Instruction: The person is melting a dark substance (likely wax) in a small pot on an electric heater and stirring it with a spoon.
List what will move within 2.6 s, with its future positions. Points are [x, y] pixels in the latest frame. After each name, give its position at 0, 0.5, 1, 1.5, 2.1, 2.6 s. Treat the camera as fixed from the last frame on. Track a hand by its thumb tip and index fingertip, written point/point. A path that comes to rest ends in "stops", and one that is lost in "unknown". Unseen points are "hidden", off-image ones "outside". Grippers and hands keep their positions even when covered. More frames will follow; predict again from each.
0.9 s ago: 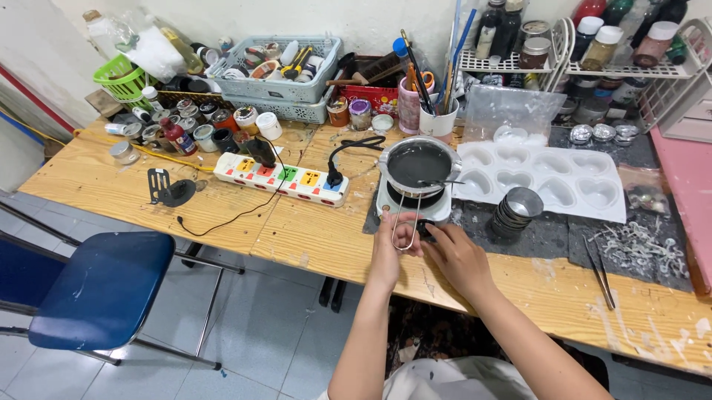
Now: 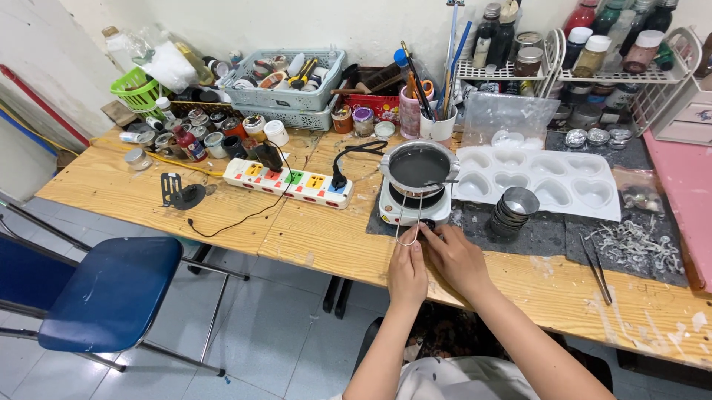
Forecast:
left hand: [416, 242]/[420, 226] [421, 244]/[416, 225] [423, 244]/[417, 227] [426, 245]/[417, 225] [427, 248]/[420, 232] [422, 289]/[435, 280]
right hand: [429, 249]/[422, 224] [431, 248]/[428, 223] [427, 255]/[419, 226] [430, 252]/[425, 223] [441, 248]/[444, 237] [563, 292]/[564, 291]

